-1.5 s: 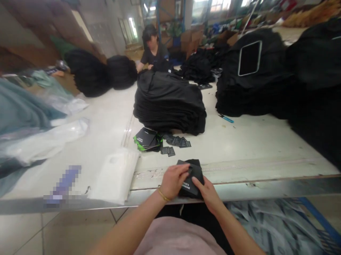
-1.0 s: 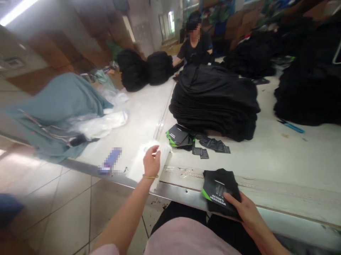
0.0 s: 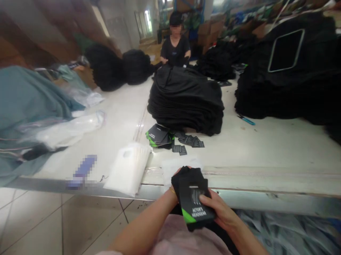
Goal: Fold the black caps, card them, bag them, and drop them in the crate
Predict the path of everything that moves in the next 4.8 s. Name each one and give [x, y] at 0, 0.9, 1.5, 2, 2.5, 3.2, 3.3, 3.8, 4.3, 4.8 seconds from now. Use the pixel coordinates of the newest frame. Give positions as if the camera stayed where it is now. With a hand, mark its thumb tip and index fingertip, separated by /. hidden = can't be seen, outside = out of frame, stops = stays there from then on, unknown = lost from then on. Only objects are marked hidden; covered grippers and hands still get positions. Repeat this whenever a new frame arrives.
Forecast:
black cap: [191, 186] [206, 208] hidden hidden hidden hidden hidden hidden hidden hidden
frosted plastic bag: [147, 171] [188, 174] [196, 167] [195, 184] [189, 183] outside outside hidden hidden hidden
black cap: [186, 84] [186, 84] [186, 84] [186, 84] [186, 84] [186, 84] [186, 84] [186, 84] [195, 81] [208, 180]
right hand: [203, 197]/[195, 190] [203, 191]/[198, 184] [204, 168]/[203, 165] [213, 171]/[212, 179] [204, 184]/[208, 193] outside outside [254, 142]/[248, 140] [245, 93]/[239, 91] [261, 184]/[262, 180]

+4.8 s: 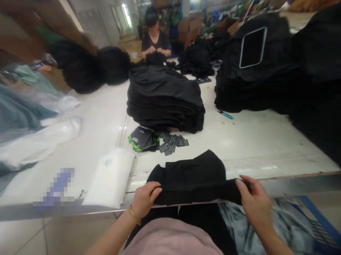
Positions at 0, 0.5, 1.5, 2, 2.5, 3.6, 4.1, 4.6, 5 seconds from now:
black cap: [192, 179] [185, 171] [190, 171] [200, 174] [200, 177] [178, 190] [188, 183] [188, 174] [193, 172]
black and green card: hidden hidden hidden [141, 137] [141, 137] [141, 137] [140, 135] [184, 175] [190, 174]
left hand: [160, 185]/[161, 185] [143, 178]/[146, 184] [177, 164]/[181, 164] [182, 180]/[179, 178] [188, 164]/[189, 168] [176, 177]/[168, 161] [135, 134]/[130, 130] unknown
right hand: [238, 176]/[239, 173] [184, 179]/[180, 168] [168, 193]/[162, 185] [205, 186]/[204, 182] [211, 181]/[206, 181] [184, 184]/[181, 177] [192, 178]/[188, 176] [189, 170]/[187, 167] [195, 171]/[195, 167]

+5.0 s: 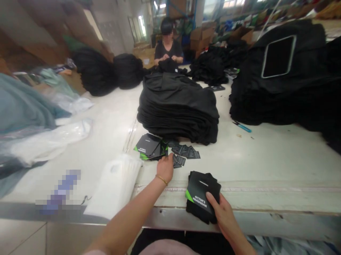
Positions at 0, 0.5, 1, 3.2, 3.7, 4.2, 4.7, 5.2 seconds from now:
black cap: [205, 193] [205, 195] [201, 195] [215, 221] [206, 234] hidden hidden hidden
black and green card: [201, 194] [201, 193] [198, 193] [225, 208] [197, 234] hidden hidden hidden
small black tag: [175, 161] [173, 165] [182, 174] [227, 217] [198, 228] hidden hidden hidden
frosted plastic bag: [115, 187] [115, 187] [115, 187] hidden [186, 203] [187, 215] [190, 214] [183, 199]
left hand: [173, 162]/[174, 154] [172, 169]/[170, 160] [177, 173]/[177, 173] unknown
right hand: [208, 192]/[206, 186] [207, 195]/[204, 189] [205, 194]/[203, 185] [224, 222]/[207, 218] [203, 223]/[199, 218] [197, 199]/[183, 197] [210, 188]/[209, 192] [205, 210]/[206, 219]

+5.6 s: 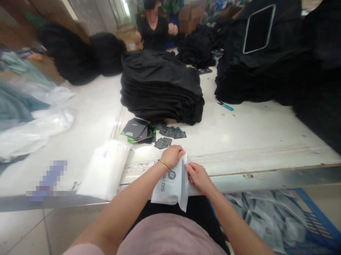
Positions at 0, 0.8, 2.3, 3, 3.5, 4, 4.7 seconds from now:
frosted plastic bag: [172, 182] outside hidden hidden hidden hidden hidden
black cap: [161, 69] [161, 69] [177, 139] [175, 172] [190, 162] [194, 156] [200, 159]
left hand: [181, 150]/[181, 153] [168, 161]/[169, 159] [142, 165]/[148, 164] [154, 157]/[156, 154] [171, 157]/[173, 164] [178, 161]/[187, 151] [186, 151]/[178, 149]
right hand: [186, 166]/[189, 175] outside unknown

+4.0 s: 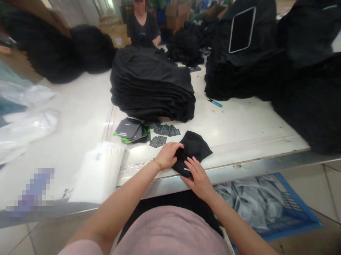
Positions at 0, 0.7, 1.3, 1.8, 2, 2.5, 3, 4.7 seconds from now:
black cap: [191, 152] [196, 155] [173, 167] [180, 166] [175, 163] [185, 161] [175, 163] [171, 191]
black and green card: [128, 127] [128, 127] [128, 127] [129, 126] [141, 137] [183, 166] [175, 168] [182, 197]
small black tag: hidden hidden hidden hidden hidden [156, 142] [173, 162] [180, 190]
frosted plastic bag: [98, 173] [98, 173] [98, 173] [98, 173] [98, 173] [98, 173] [98, 173] [166, 165]
left hand: [175, 158]/[184, 148] [182, 148]/[174, 146] [177, 162]/[161, 146] [125, 126]/[117, 123] [135, 136]/[132, 137] [154, 142]/[156, 137] [172, 169]/[174, 158] [177, 168]/[177, 171]
right hand: [186, 178]/[186, 163] [198, 156]/[199, 154] [183, 160]/[176, 159] [181, 162]/[181, 158] [177, 159]/[177, 156] [186, 161]/[187, 158] [176, 162]/[175, 159] [179, 187]/[175, 185]

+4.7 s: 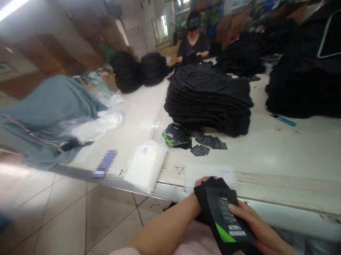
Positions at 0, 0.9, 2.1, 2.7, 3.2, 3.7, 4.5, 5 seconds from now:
black cap: [218, 205] [225, 195] hidden hidden hidden hidden hidden hidden
black and green card: [228, 220] [217, 197] hidden hidden hidden hidden hidden hidden
small black tag: [227, 210] [215, 190] hidden hidden hidden hidden hidden hidden
frosted plastic bag: [208, 177] [204, 167] [213, 189] [208, 182] outside outside hidden hidden
black cap: [209, 84] [209, 84] [209, 84] [209, 84] [209, 84] [209, 84] [212, 81] [222, 80]
left hand: [220, 185]/[220, 188] [200, 177]/[215, 163] [232, 199]/[233, 181] [222, 159]/[221, 159] [285, 175]/[285, 162] [209, 154]/[211, 148] [190, 87]/[192, 87] [196, 82]/[197, 81]
right hand: [227, 206]/[220, 201] [219, 187]/[216, 184] [235, 181]/[234, 184] [225, 179]/[228, 188] outside outside [259, 96]/[252, 94] [293, 92]/[284, 89]

